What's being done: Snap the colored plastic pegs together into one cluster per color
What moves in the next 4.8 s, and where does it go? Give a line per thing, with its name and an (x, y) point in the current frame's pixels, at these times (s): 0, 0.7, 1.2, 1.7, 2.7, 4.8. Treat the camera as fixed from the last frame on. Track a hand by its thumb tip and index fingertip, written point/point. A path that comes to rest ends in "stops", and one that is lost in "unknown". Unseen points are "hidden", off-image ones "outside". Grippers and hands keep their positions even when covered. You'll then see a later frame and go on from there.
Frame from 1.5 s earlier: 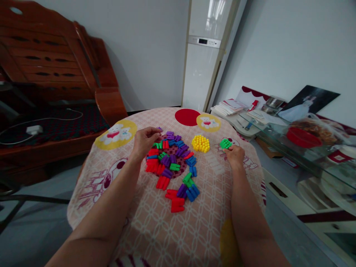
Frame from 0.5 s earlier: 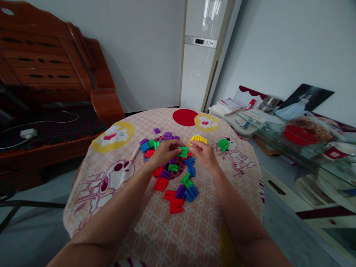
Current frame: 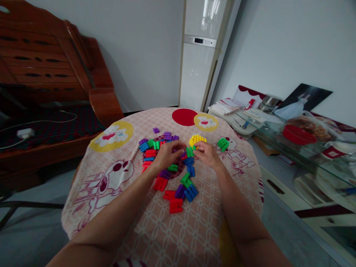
green peg block: (191, 151) (221, 142) (219, 145) hidden hidden hidden
green peg block: (151, 143) (151, 143) (151, 143) (152, 143) (187, 146) hidden
green peg block: (185, 177) (185, 177) (185, 177) (185, 177) (185, 177) (187, 159)
left hand: (185, 151)/(186, 149) (181, 149)/(182, 148) (158, 137)/(160, 135) (152, 146)/(154, 140) (185, 148)/(181, 147) (186, 162)/(188, 158)
right hand: (194, 152)/(192, 148) (224, 142)/(224, 143) (222, 145)/(222, 145) (218, 143)/(218, 145) (188, 149)/(189, 151) (203, 147)/(202, 152)

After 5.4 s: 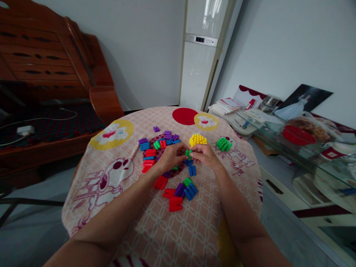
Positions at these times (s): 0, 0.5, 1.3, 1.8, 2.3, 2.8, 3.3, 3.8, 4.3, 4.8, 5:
green peg block: (188, 154) (207, 150) (229, 146) hidden hidden hidden hidden hidden hidden hidden hidden
green peg block: (157, 145) (157, 145) (157, 145) (158, 147) (189, 149) (231, 143) (229, 147) hidden hidden hidden hidden
green peg block: (175, 168) (175, 168) (175, 168) (175, 168) (175, 168) (175, 168) (175, 168) (175, 163) (188, 158) (228, 144) (229, 148)
left hand: (190, 159)/(189, 152) (185, 151)/(186, 146) (160, 134)/(161, 132) (160, 146)/(158, 143) (189, 148)/(187, 147) (183, 147)/(183, 145) (179, 145)/(179, 144) (175, 167)/(176, 164) (189, 156)/(189, 155) (186, 152)/(187, 151) (185, 153)/(187, 152)

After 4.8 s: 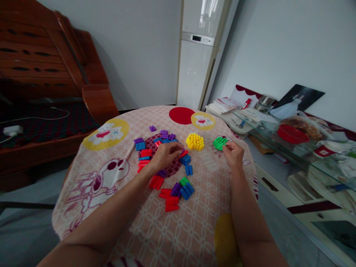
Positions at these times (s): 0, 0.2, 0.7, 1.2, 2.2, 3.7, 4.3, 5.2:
green peg block: (184, 182) (184, 182) (184, 182) (192, 184) (211, 139) hidden hidden hidden
blue peg block: (140, 146) (140, 146) (140, 146) (140, 146) (140, 146) (140, 146) (142, 145) (183, 156)
left hand: (183, 152)/(184, 151) (181, 152)/(183, 151) (181, 181)/(180, 180) (189, 187)/(193, 185) (185, 154)/(185, 151) (138, 140)/(138, 140) (142, 145)/(141, 139) (182, 150)/(181, 151)
right hand: (223, 147)/(223, 146) (228, 149)/(228, 149) (227, 146)/(226, 146) (197, 152)/(196, 153) (215, 141)/(214, 142) (214, 145)/(212, 148) (212, 147)/(211, 151) (181, 159)/(182, 157)

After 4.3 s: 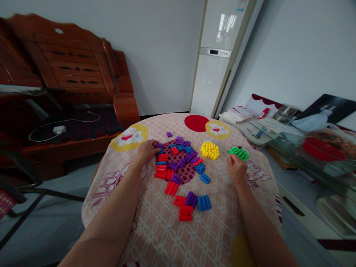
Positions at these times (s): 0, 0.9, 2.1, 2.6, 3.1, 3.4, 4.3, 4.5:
blue peg block: (160, 150) (200, 164) (255, 171) stops
blue peg block: hidden hidden (182, 148) (189, 153) (205, 157) (211, 164) (262, 165) (266, 173)
left hand: (159, 150)/(159, 144) (199, 158)/(197, 159) (178, 149)/(181, 143) (186, 155)/(191, 150) (206, 165)/(203, 155) (213, 172)/(212, 164) (209, 166)/(208, 163) (209, 167)/(208, 164)
right hand: (229, 157)/(227, 161) (196, 166)/(198, 165) (239, 166)/(236, 164) (230, 167)/(227, 166) (219, 167)/(215, 165) (215, 167)/(211, 163) (259, 167)/(259, 169) (265, 175)/(265, 177)

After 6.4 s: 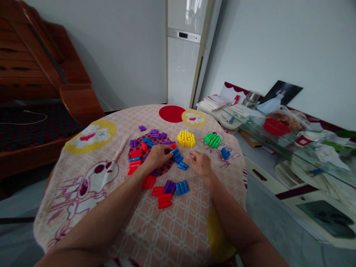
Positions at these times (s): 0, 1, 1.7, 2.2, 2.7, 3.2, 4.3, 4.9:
blue peg block: (176, 153) (183, 154) (194, 157) (226, 160) (226, 159) hidden hidden hidden
wide blue peg block: (182, 188) (182, 188) (182, 188) (182, 188) (182, 188) (182, 188) (223, 151) (223, 153)
left hand: (172, 154)/(174, 154) (183, 157)/(181, 157) (183, 157)/(186, 155) (180, 156)/(183, 155) (178, 155)/(181, 153) (176, 156)/(178, 157) (169, 149)/(169, 151) (171, 152)/(173, 153)
right hand: (188, 157)/(189, 155) (185, 156)/(186, 154) (199, 152)/(198, 154) (232, 156)/(230, 157) (234, 153)/(228, 159) (201, 159)/(202, 162) (224, 150)/(226, 151) (222, 149)/(224, 150)

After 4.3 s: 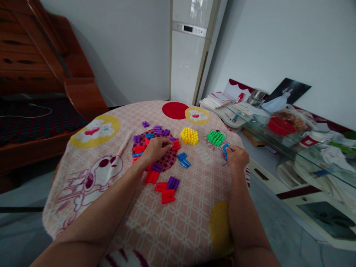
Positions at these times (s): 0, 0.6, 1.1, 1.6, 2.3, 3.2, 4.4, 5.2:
blue peg block: (185, 163) (185, 163) (185, 164) (199, 154) (221, 152) hidden hidden hidden
blue peg block: (182, 156) (182, 156) (182, 157) (179, 157) (178, 157) (224, 151) hidden hidden
blue peg block: (150, 136) (150, 136) (150, 136) (150, 136) (150, 136) (150, 136) (162, 147) (218, 150)
left hand: (172, 146)/(172, 148) (174, 149)/(176, 149) (181, 161)/(186, 159) (179, 162)/(184, 155) (179, 161)/(184, 156) (179, 149)/(182, 146) (159, 143)/(164, 138) (183, 153)/(187, 147)
right hand: (227, 148)/(229, 149) (225, 147)/(227, 149) (184, 166)/(187, 164) (202, 154)/(202, 155) (224, 146)/(224, 147) (223, 151)/(223, 153) (206, 154)/(205, 156) (218, 149)/(219, 150)

